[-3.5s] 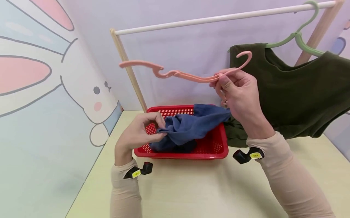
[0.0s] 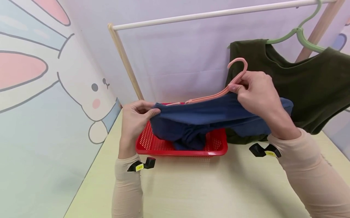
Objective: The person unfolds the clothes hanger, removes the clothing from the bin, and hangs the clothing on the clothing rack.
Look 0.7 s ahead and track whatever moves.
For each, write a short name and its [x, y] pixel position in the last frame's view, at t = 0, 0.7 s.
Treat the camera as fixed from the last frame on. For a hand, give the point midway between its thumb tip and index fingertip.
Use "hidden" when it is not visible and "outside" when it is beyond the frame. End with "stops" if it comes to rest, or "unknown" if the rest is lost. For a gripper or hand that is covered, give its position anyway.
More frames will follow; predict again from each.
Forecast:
pink plastic hanger: [230, 87] [202, 96]
left hand: [158, 108] [168, 108]
right hand: [231, 85] [203, 99]

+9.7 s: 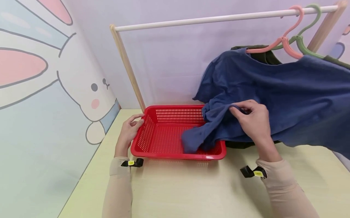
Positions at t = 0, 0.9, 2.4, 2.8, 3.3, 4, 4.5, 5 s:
blue T-shirt: [271, 97] [269, 95] [269, 95] [269, 95] [270, 99] [269, 99] [271, 95] [272, 87]
right hand: [233, 106] [259, 97] [213, 113] [209, 125] [211, 131] [215, 125] [235, 107] [256, 98]

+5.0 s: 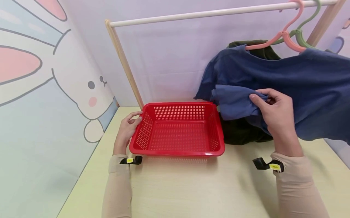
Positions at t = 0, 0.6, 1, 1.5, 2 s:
blue T-shirt: [271, 83] [265, 91] [265, 94] stops
right hand: [255, 94] [273, 88] [283, 84] [279, 85] unknown

